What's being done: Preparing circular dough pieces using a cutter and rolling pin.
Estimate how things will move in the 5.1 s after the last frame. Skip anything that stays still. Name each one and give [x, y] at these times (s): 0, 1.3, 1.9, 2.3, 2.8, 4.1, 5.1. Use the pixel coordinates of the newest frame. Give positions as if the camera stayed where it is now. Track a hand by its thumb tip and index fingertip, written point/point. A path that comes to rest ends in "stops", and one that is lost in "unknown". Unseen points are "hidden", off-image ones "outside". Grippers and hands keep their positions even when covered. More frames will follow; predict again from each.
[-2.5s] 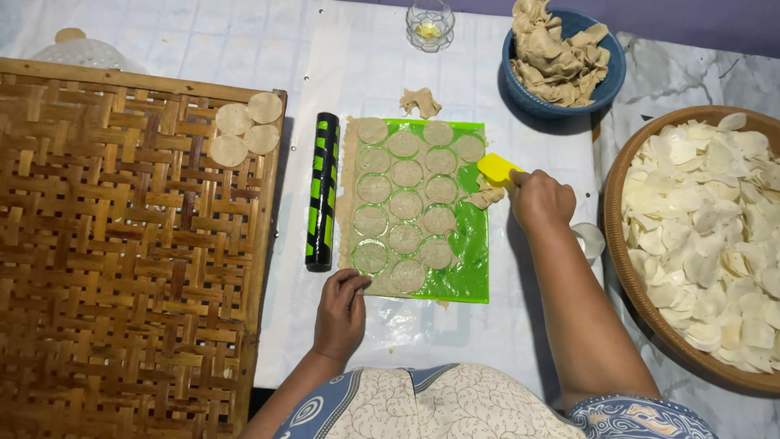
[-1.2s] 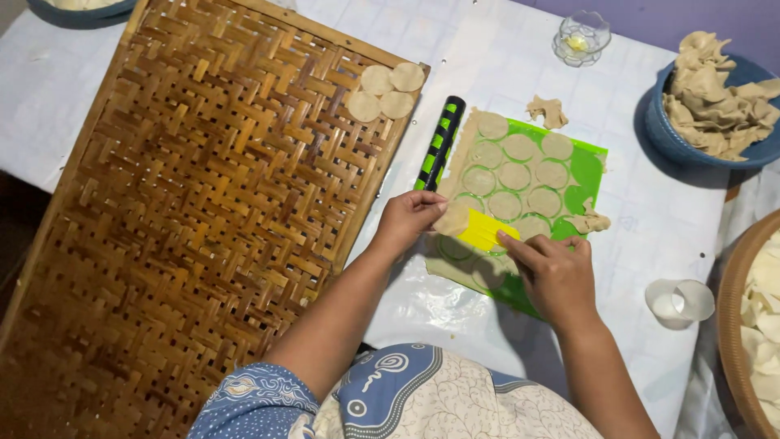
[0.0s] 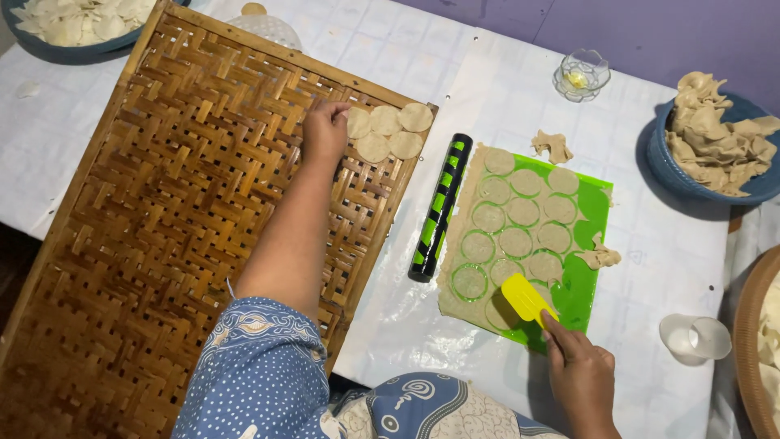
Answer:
yellow spatula: [526, 300] [584, 244] [597, 238] [599, 238] [584, 250] [570, 287] [591, 324]
ragged clump of dough scraps: [598, 256] [607, 252] [628, 247] stops
left hand: [340, 118]/[348, 110] [450, 296]/[464, 283] [447, 292]/[457, 278] stops
right hand: [549, 341]/[545, 317] [596, 276]/[588, 258] [608, 265]/[602, 258] [609, 268]/[603, 254] [597, 276]/[589, 264] [589, 315]/[577, 303] [612, 363]/[610, 338]

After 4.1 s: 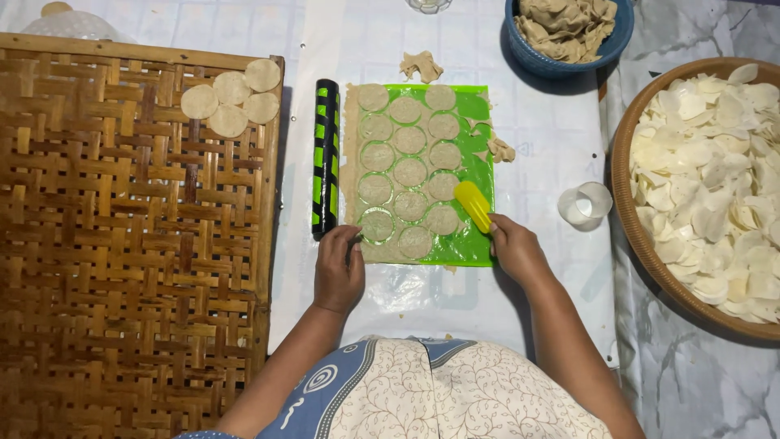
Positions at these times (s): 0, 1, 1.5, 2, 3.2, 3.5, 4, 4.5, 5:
yellow spatula: [475, 207] [499, 235] [501, 195] [489, 164] [496, 187] [492, 164] [528, 189] [505, 179] [487, 184]
right hand: [496, 227]/[486, 221] [524, 264]/[518, 242] [518, 228]/[523, 190] [505, 195]/[507, 167] [517, 210]/[508, 197] [508, 189]/[505, 174] [546, 204]/[540, 212] [522, 218]/[517, 194] [510, 216]/[500, 197]

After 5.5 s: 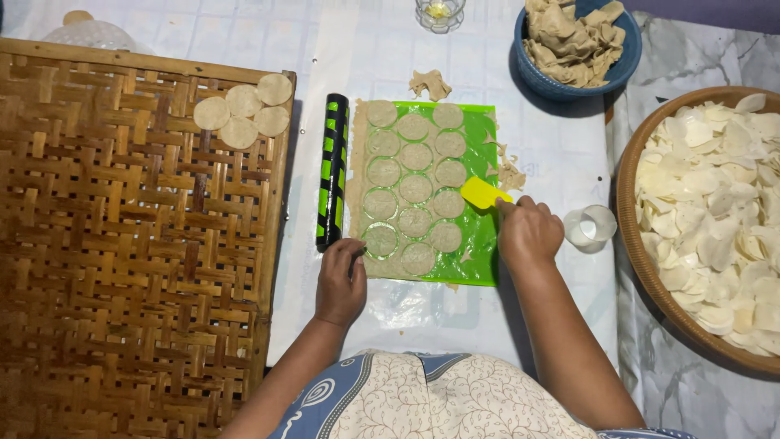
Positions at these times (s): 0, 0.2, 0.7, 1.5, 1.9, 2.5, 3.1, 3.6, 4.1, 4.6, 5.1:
yellow spatula: [485, 195] [478, 189] [482, 173] [408, 218] [432, 218] [450, 224] [484, 185] [481, 165] [447, 167] [396, 208] [409, 222]
round dough piece: [450, 173] [450, 173] [466, 155] [370, 217] [234, 155] [212, 131] [207, 139] stops
round dough piece: [450, 144] [450, 144] [450, 144] [450, 144] [450, 144] [450, 144] [450, 144] [450, 144] [423, 150] [364, 203] [205, 103]
left hand: [359, 260]/[365, 247] [358, 260]/[365, 245] [355, 252]/[366, 248] [366, 210]/[362, 204] [240, 156]/[238, 147] [213, 130]/[215, 123] [199, 128]/[174, 115] [244, 184]/[237, 165] [338, 195]/[348, 187] [352, 198]/[352, 193] [202, 109]/[201, 102]
right hand: [502, 211]/[498, 213] [493, 205]/[491, 209] [501, 204]/[499, 185] [442, 240]/[425, 230] [467, 245]/[453, 228] [479, 254]/[470, 236] [505, 214]/[498, 199] [502, 187]/[491, 178] [470, 196]/[464, 176] [431, 226]/[415, 215] [446, 246]/[432, 230]

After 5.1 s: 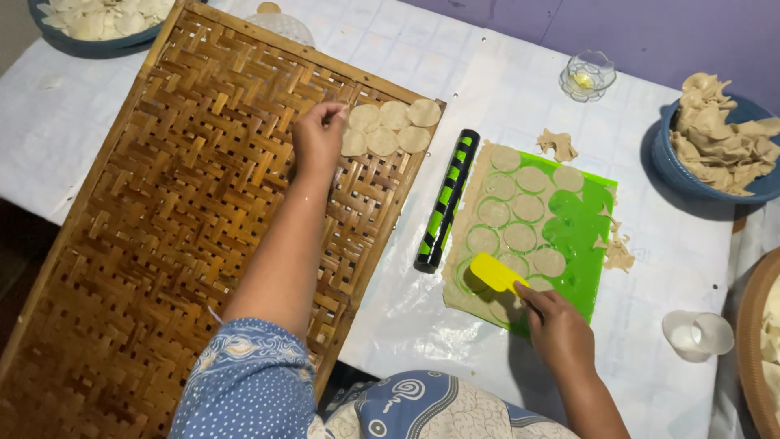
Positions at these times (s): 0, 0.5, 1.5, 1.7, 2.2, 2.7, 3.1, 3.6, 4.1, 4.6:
yellow spatula: [497, 274] [519, 292] [581, 219] [582, 218] [569, 197] [498, 238] [495, 244] [527, 266] [538, 259] [597, 256]
round dough piece: [345, 112] [372, 94] [372, 101] stops
round dough piece: [568, 179] [568, 179] [568, 179] [568, 179] [551, 178] [456, 227] [355, 140] [351, 104] [345, 110] [345, 110]
left hand: [342, 118]/[344, 111] [359, 86]/[362, 83] [401, 171]/[398, 144] [402, 195]/[399, 169] [444, 207]/[453, 202] [448, 211]/[448, 207] [353, 145]/[355, 135] [340, 101]/[349, 91] [330, 112]/[312, 60] [387, 163]/[380, 128]
right hand: [531, 311]/[519, 290] [544, 327]/[539, 311] [603, 244]/[592, 235] [602, 240]/[592, 235] [589, 232]/[585, 213] [533, 273]/[516, 248] [525, 273]/[515, 260] [559, 308]/[549, 283] [566, 297]/[560, 277] [615, 293]/[612, 277]

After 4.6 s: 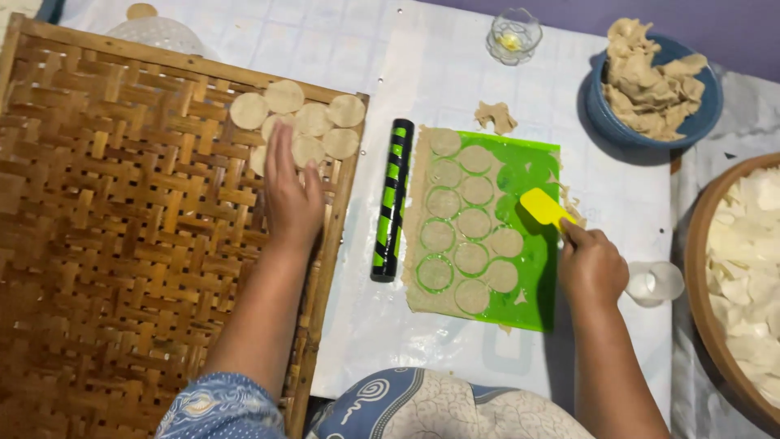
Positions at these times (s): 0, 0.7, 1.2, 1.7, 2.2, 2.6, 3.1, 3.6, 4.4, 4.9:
yellow spatula: [547, 210] [523, 192] [586, 184] [615, 203] [617, 202] [535, 214] [527, 228] [604, 220] [634, 223] [574, 260]
left hand: [310, 162]/[290, 126] [406, 271]/[404, 249] [412, 265]/[395, 241] [412, 265]/[394, 242] [406, 264]/[389, 241] stops
right hand: [569, 243]/[564, 227] [538, 216]/[535, 204] [603, 212]/[609, 188] [637, 239]/[637, 209] [634, 241]/[645, 210] [564, 233]/[558, 212] [556, 250]/[552, 226] [629, 251]/[632, 224] [646, 268]/[658, 239] [594, 307]/[588, 272]

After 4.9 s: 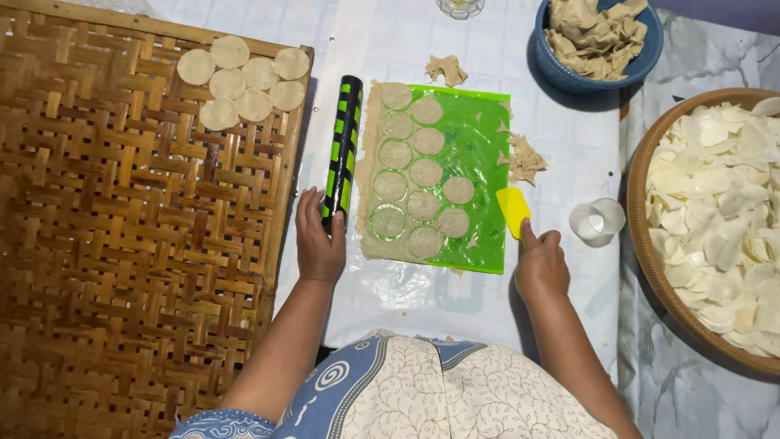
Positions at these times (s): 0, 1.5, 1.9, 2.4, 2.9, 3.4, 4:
yellow spatula: [514, 212] [422, 213] [424, 212] [439, 217] [449, 211] [510, 225] [487, 240]
round dough piece: [458, 189] [390, 207] [247, 153] [205, 80] [187, 84] stops
left hand: [340, 214]/[324, 193] [378, 203]/[378, 200] [248, 143]/[250, 139] [200, 83]/[204, 73] [175, 86]/[148, 58] [204, 116]/[158, 74] [333, 198]/[318, 159]
right hand: [532, 256]/[527, 223] [460, 236]/[439, 219] [463, 243]/[442, 216] [474, 251]/[457, 224] [482, 247]/[467, 218] [534, 260]/[526, 238] [528, 264]/[504, 249]

